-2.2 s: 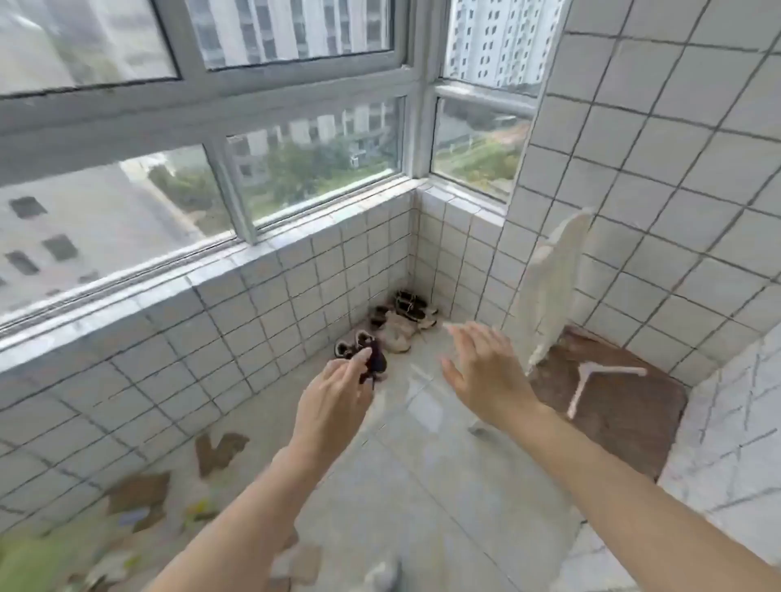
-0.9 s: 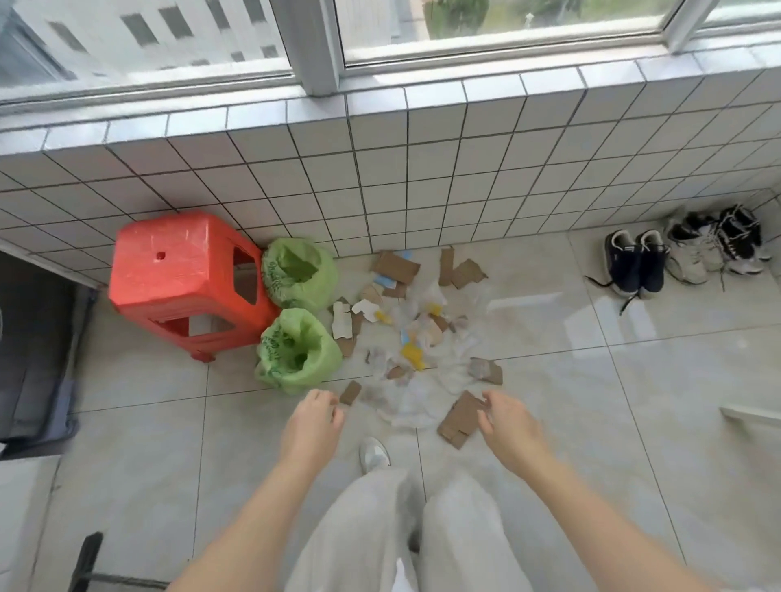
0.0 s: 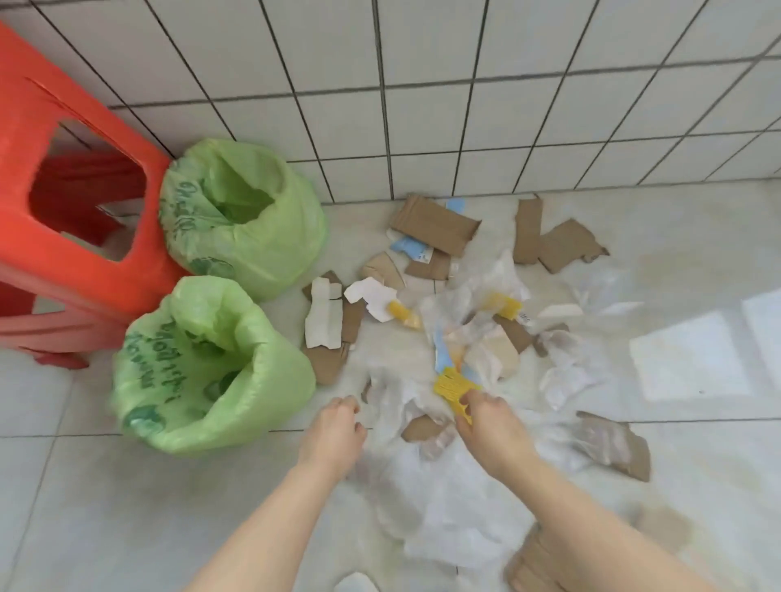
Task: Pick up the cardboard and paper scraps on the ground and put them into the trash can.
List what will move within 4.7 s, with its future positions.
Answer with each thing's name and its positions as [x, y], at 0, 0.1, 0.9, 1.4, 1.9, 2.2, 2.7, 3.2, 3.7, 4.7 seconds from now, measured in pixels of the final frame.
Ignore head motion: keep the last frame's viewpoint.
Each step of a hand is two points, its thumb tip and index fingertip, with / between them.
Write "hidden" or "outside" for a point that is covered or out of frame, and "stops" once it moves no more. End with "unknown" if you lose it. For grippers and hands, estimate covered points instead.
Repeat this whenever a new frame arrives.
long white paper scrap: [323, 314] [323, 314] [333, 317] [353, 347] [321, 459] [329, 474] [341, 456] [329, 435] [329, 428] [335, 398]
notched white paper scrap: [371, 297] [371, 297] [373, 300] [397, 318] [448, 404] [458, 424] [413, 417] [418, 410] [459, 420] [493, 388]
long brown cardboard strip: [422, 428] [422, 428] [422, 428] [422, 428] [422, 428] [422, 428] [422, 428] [407, 434] [444, 433] [476, 409]
large clear plastic sheet: [439, 500] [439, 500] [439, 500] [439, 500] [439, 500] [439, 500] [439, 500] [439, 500] [455, 507] [460, 475]
left hand: [354, 420]/[354, 407] [352, 396]/[350, 384] [341, 334]/[314, 322] [337, 356]/[332, 352] [322, 465]/[314, 456] [324, 470]/[315, 478] [335, 453]/[326, 441] [325, 433]/[317, 429] [330, 427]/[325, 422] [336, 397]/[333, 383]
right hand: [458, 411]/[464, 401] [445, 394]/[451, 385] [380, 324]/[393, 285] [398, 341]/[419, 292] [439, 428]/[472, 386] [455, 450]/[479, 415] [418, 444]/[438, 403] [410, 438]/[441, 402] [458, 430]/[467, 416] [498, 394]/[505, 387]

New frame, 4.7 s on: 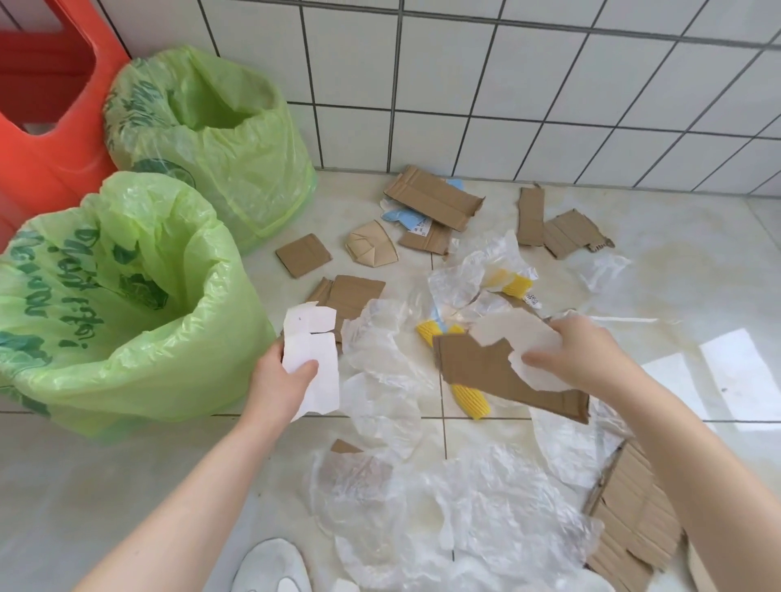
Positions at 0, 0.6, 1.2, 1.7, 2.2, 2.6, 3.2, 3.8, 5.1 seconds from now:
long white paper scrap: [311, 359] [318, 321] [312, 325] [323, 321] [326, 339] [318, 327] [280, 294] outside [130, 330]
notched white paper scrap: [522, 345] [418, 277] [415, 275] [388, 301] [382, 314] [381, 308] [415, 253] [111, 207] hidden
long brown cardboard strip: [500, 372] [401, 248] [399, 247] [364, 272] [367, 282] [368, 269] [400, 200] [57, 113] [154, 285]
flat brown cardboard pieces: [347, 299] [347, 299] [347, 319] [333, 357] [331, 384] [327, 376] [316, 298] outside [89, 326]
left hand: [311, 362]/[308, 343] [317, 319]/[314, 314] [318, 320]/[305, 327] [319, 320]/[310, 318] [322, 335]/[313, 328] [320, 323]/[310, 313] [271, 294]/[257, 274] outside [364, 484]/[373, 464]
right hand: [526, 356]/[534, 349] [410, 286]/[417, 273] [416, 279]/[419, 267] [386, 307]/[392, 297] [378, 321]/[382, 306] [376, 315]/[382, 300] [408, 261]/[418, 230] [151, 214]/[120, 181] [433, 494]/[407, 453]

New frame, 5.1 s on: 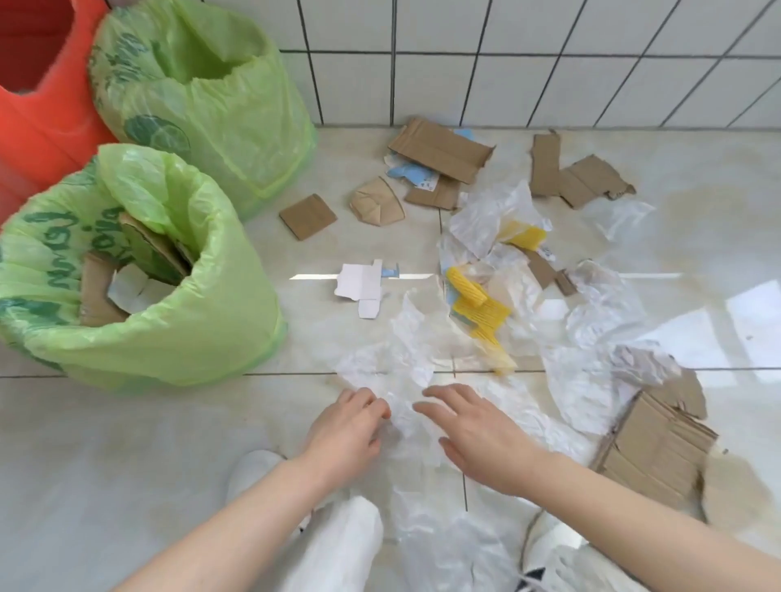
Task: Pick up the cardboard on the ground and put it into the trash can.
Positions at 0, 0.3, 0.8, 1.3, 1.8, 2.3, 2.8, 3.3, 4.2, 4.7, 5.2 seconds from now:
small brown cardboard scrap: hidden [364, 431] [374, 438] [416, 405] [621, 408] [640, 447] [640, 439] [635, 453] [627, 476] [647, 488] [668, 487]
creased corrugated cardboard bundle: [655, 449] [655, 449] [655, 449] [655, 449] [655, 449] [668, 471] [653, 438] [663, 484] [648, 488] [669, 501] [701, 511]
beige and brown cardboard scraps: [735, 491] [735, 491] [735, 491] [735, 491] [746, 539] [716, 495] [715, 458] [715, 408] [703, 438] [724, 477] [723, 470]
large clear plastic sheet: [488, 409] [495, 392] [504, 381] [551, 397] stops
left hand: [377, 435]/[385, 417] [364, 446]/[361, 435] [359, 451]/[376, 410] [412, 426]/[421, 385] [651, 437]/[624, 398] [663, 456]/[654, 448] [668, 441]/[665, 428] [667, 496]/[649, 422] [614, 462]/[618, 446] [632, 476]/[639, 469] [663, 491]/[675, 476]
right hand: [444, 442]/[417, 405] [445, 427]/[429, 386] [474, 437]/[462, 399] [624, 436]/[642, 410] [772, 492]/[768, 449] [736, 511]/[741, 474] [697, 434]/[698, 423] [692, 387]/[699, 380] [698, 417]/[709, 411] [727, 454]/[743, 454] [727, 467]/[745, 477]

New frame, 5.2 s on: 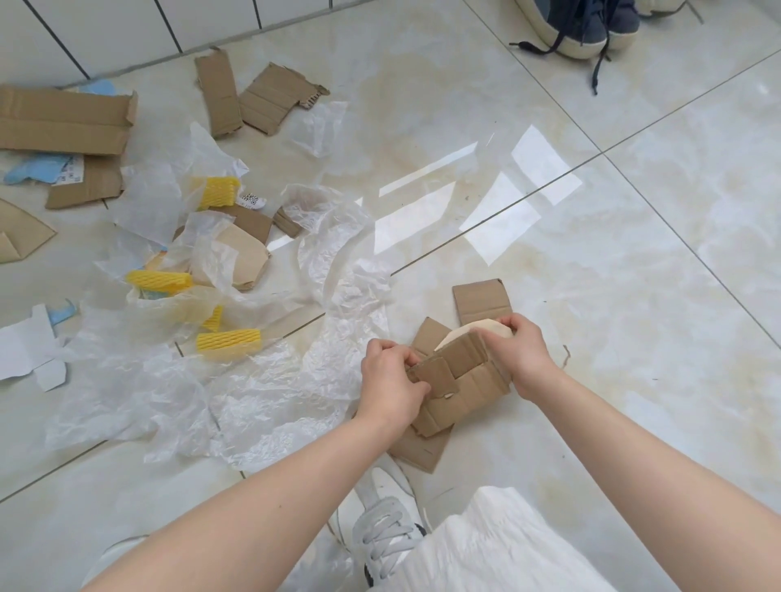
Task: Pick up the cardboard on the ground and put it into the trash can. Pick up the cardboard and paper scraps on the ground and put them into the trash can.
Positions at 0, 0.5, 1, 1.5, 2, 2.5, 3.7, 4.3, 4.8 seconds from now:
small brown cardboard scrap: [432, 376] [377, 339] [55, 328] outside hidden hidden hidden hidden hidden
creased corrugated cardboard bundle: [454, 385] [409, 331] [108, 304] outside hidden hidden outside stops
beige and brown cardboard scraps: [476, 330] [453, 269] [262, 263] outside outside outside outside stops
white carton scrap with blue tab: [29, 348] [29, 348] [29, 348] [29, 348] [29, 348] [29, 348] [29, 348] [35, 345] [28, 322]
left hand: [425, 384]/[425, 367] [383, 343]/[370, 331] [52, 314]/[36, 297] unknown
right hand: [472, 328]/[488, 328] [449, 251]/[460, 249] [255, 223]/[269, 220] outside unknown

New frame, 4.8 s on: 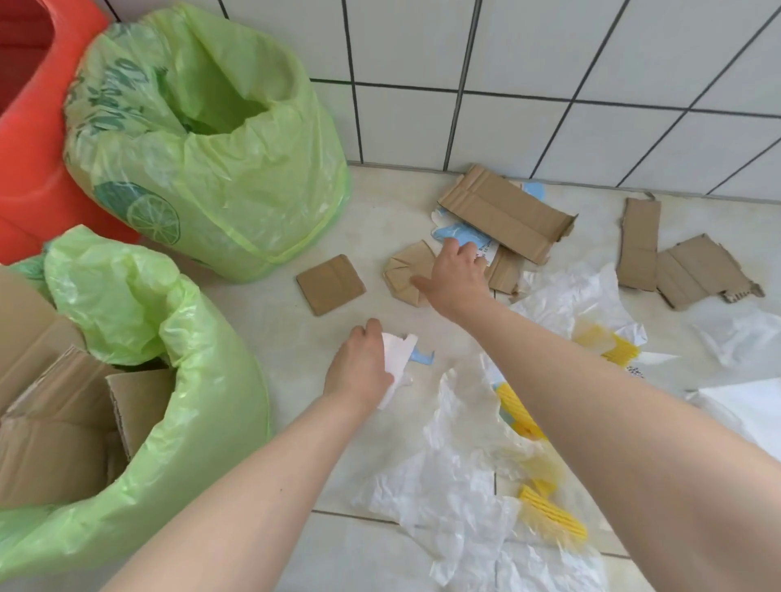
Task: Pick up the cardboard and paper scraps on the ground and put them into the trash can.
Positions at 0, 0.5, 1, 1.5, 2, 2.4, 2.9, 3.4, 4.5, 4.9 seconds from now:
white carton scrap with blue tab: [395, 361] [355, 288] [362, 316] [436, 341] [532, 491] [470, 502] [513, 451] [533, 437] [585, 460] [622, 444]
small cardboard square: [330, 284] [337, 262] [349, 279] [427, 296] [558, 467] [494, 470] [516, 410] [520, 401] [600, 416] [640, 406]
folded brown paper piece: [409, 272] [416, 290] [454, 328] [550, 448] [659, 490] [653, 578] [639, 457] [592, 423] outside [712, 408]
left hand: [384, 370]/[375, 336] [330, 288]/[323, 269] [339, 307]/[337, 293] [416, 332]/[422, 303] [526, 469]/[530, 447] [470, 481]/[468, 461] [509, 441]/[510, 430] [526, 436]/[524, 422] [580, 451]/[584, 416] [614, 433]/[619, 419]
right hand: [413, 274]/[448, 249] [408, 302]/[443, 265] [454, 330]/[462, 321] [559, 458]/[571, 458] [668, 500]/[663, 498] [654, 566]/[660, 565] [645, 456]/[641, 453] [581, 437]/[578, 422] outside [721, 413]/[734, 403]

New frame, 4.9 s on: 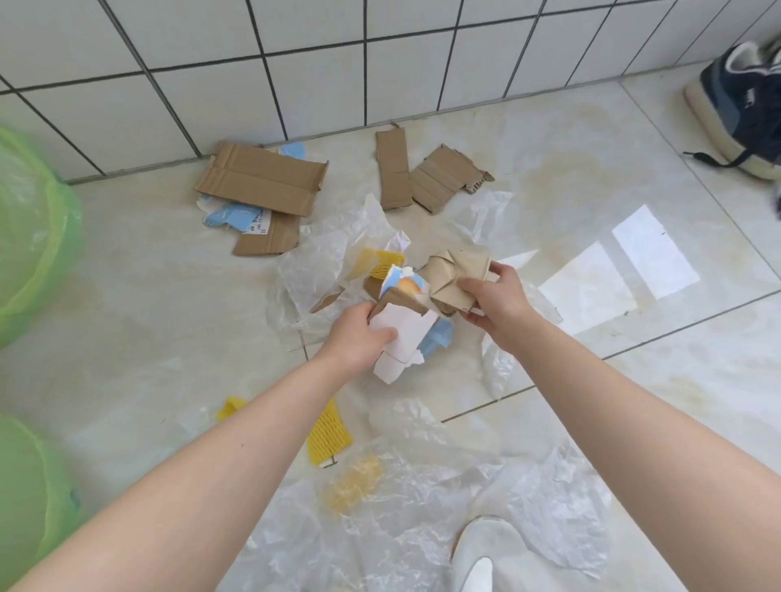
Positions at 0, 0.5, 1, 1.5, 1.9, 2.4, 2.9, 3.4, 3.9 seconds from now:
white carton scrap with blue tab: [402, 338] [375, 350] [359, 375] [313, 351] [298, 369] [309, 370] [280, 356] [229, 349] [122, 340]
small cardboard square: [399, 302] [376, 314] [359, 340] [294, 322] [279, 338] [288, 339] [259, 327] [195, 331] [77, 314]
folded brown paper piece: [454, 280] [452, 276] [437, 312] [402, 320] [371, 336] [364, 348] [356, 350] [306, 397] [270, 370]
blue printed packaging scrap: [427, 323] [401, 317] [377, 355] [225, 298] [206, 316] [201, 318] [144, 310] outside hidden
left hand: [391, 332]/[393, 319] [367, 340]/[366, 306] [351, 365]/[336, 356] [305, 350]/[299, 345] [287, 366]/[276, 357] [299, 370]/[292, 353] [272, 355]/[261, 350] [225, 355]/[208, 353] [115, 344]/[84, 347]
right hand: [460, 281]/[473, 269] [458, 278]/[460, 277] [445, 319]/[458, 308] [414, 333]/[408, 308] [375, 347]/[398, 323] [366, 363]/[381, 343] [360, 366]/[368, 343] [311, 413]/[312, 387] [275, 391]/[276, 360]

